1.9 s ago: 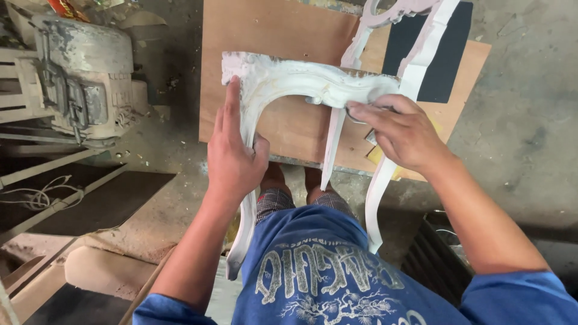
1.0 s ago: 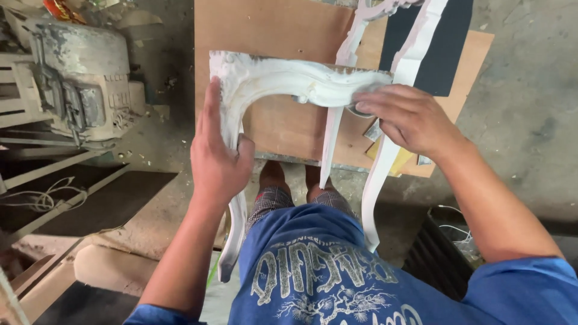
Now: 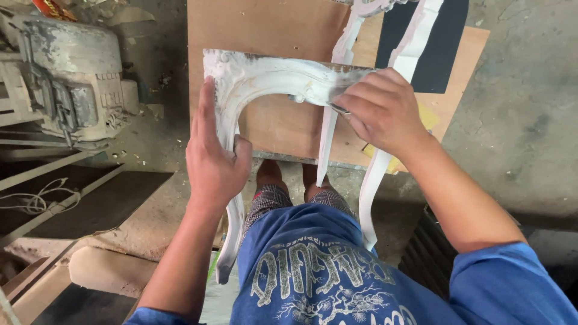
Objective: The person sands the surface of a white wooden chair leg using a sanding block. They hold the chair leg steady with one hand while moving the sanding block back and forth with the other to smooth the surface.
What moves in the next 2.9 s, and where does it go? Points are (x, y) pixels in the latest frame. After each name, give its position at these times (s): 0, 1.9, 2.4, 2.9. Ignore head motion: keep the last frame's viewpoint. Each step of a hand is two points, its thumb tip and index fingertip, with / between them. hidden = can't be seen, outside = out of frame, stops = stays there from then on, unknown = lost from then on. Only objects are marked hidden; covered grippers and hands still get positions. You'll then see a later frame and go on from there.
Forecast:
white wooden chair frame: (298, 79) (324, 77) stops
dark gray sanding pad: (343, 97) (363, 95) hidden hidden
left hand: (238, 143)/(208, 79) (345, 99)/(342, 98) (351, 91)/(345, 91) (372, 87)/(366, 90)
right hand: (345, 96)/(337, 103) (390, 8)/(399, 21) (386, 13)/(395, 25) (383, 10)/(391, 21)

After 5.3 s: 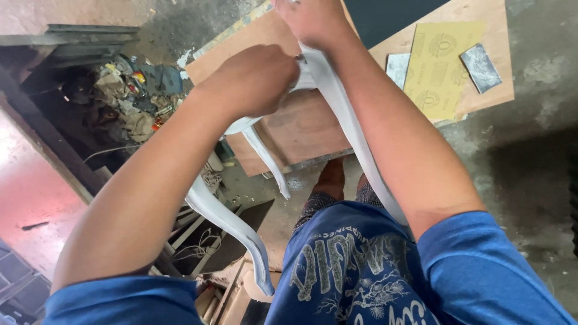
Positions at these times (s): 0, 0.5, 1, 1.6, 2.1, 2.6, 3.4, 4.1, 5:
white wooden chair frame: hidden hidden hidden (226, 122) (227, 125) (226, 128) (211, 129) (214, 127) (224, 122)
dark gray sanding pad: (294, 74) (250, 145) (202, 223) (289, 115) (255, 135) (280, 109) (235, 126) (254, 138) (286, 119)
left hand: (268, 84)/(265, 93) (233, 119)/(234, 130) (219, 222)/(218, 209) (193, 161)/(168, 119) (191, 163)/(171, 122) (191, 164)/(172, 126) (191, 155)/(170, 123) stops

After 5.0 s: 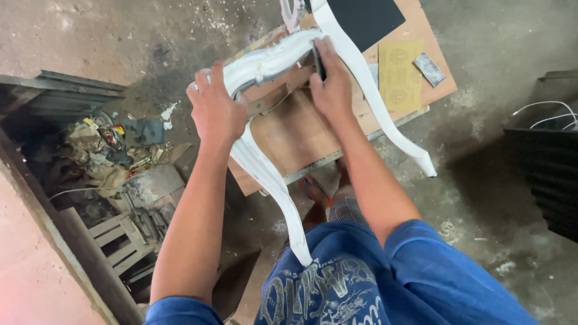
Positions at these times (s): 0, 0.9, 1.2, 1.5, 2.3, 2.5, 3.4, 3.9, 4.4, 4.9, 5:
white wooden chair frame: (271, 61) (270, 65) (264, 66) (264, 68) (260, 61) (260, 62) (268, 61) (251, 66) (243, 76) stops
dark gray sanding pad: (320, 61) (268, 91) (295, 75) (297, 77) (316, 83) (346, 58) (359, 15) (300, 38) (274, 54) (277, 42) (283, 45)
left hand: (238, 99)/(221, 66) (235, 101)/(221, 68) (234, 99)/(219, 66) (236, 97)/(220, 66) (231, 91)/(214, 64) (238, 92)/(218, 65) (232, 100)/(196, 78) (229, 105)/(201, 85) (239, 99)/(203, 84) (218, 106)/(200, 83) (217, 105)/(200, 82)
right hand: (314, 81)/(310, 41) (263, 96)/(275, 72) (286, 79)/(309, 58) (283, 79)/(310, 59) (305, 92)/(323, 62) (332, 70)/(347, 41) (356, 29)/(354, 12) (307, 50)/(293, 48) (281, 61)/(270, 62) (271, 51)/(269, 28) (274, 56)/(283, 37)

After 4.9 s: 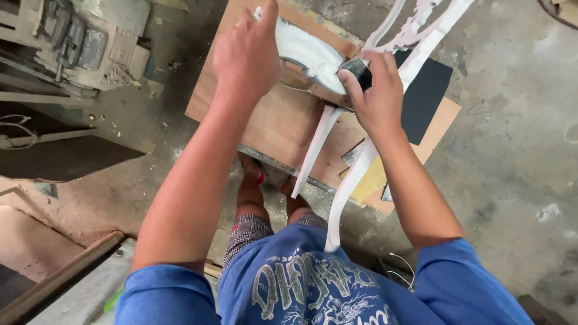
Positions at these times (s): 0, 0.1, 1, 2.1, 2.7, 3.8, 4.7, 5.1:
white wooden chair frame: (309, 54) (307, 55) (302, 53) (315, 54) (304, 40) (330, 46) (333, 78) (330, 81)
dark gray sanding pad: (356, 73) (355, 79) (343, 67) (363, 83) (348, 70) (370, 102) (353, 77) (347, 83)
left hand: (258, 49)/(267, 13) (258, 48)/(268, 13) (259, 52)/(273, 6) (258, 48)/(268, 10) (259, 38)/(267, 3) (373, 103)/(362, 92) (333, 94)/(352, 84) (323, 107)/(347, 92)
right hand: (344, 73)/(363, 57) (341, 77)/(363, 74) (330, 66)/(354, 70) (354, 95)/(356, 81) (339, 77)/(332, 64) (381, 115)/(385, 113) (402, 64)/(441, 52) (403, 68)/(439, 55)

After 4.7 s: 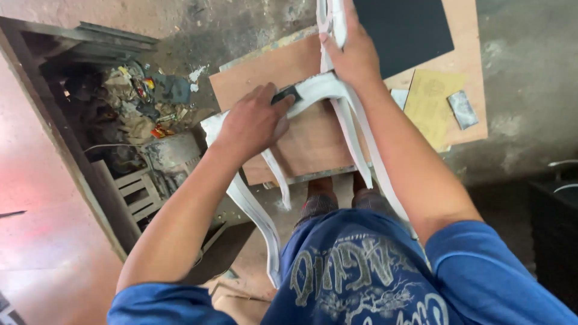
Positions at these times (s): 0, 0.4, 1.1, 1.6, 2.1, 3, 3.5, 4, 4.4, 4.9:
dark gray sanding pad: (285, 97) (288, 103) (320, 88) (305, 95) (281, 105) (238, 117) (286, 98) (302, 99) (300, 95) hidden
left hand: (282, 121)/(290, 101) (287, 133)/(293, 108) (322, 102)/(317, 103) (303, 108)/(305, 106) (280, 124)/(293, 108) (243, 141)/(238, 92) (282, 115)/(274, 102) (296, 114)/(296, 109) (296, 116)/(296, 108) (293, 120)/(292, 114)

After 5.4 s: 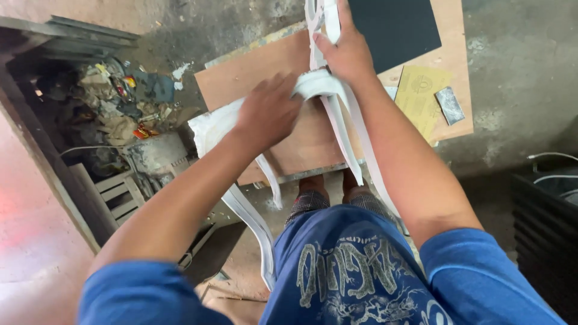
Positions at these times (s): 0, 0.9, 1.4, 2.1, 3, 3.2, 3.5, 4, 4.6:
white wooden chair frame: (273, 101) (278, 103) (279, 100) (281, 102) (279, 99) (279, 101) (279, 100) (273, 98) (314, 74)
left hand: (295, 106)/(292, 105) (321, 89)/(314, 98) (308, 89)/(299, 98) (284, 109)/(291, 103) (282, 113)/(294, 102) (314, 95)/(313, 100) (321, 96)/(318, 100) (318, 92)/(317, 90) (314, 100)/(328, 88)
right hand: (319, 36)/outside (316, 24)/outside (318, 27)/outside (318, 26)/outside (317, 27)/outside (317, 28)/outside (316, 30)/outside (301, 41)/(316, 27) (322, 29)/outside

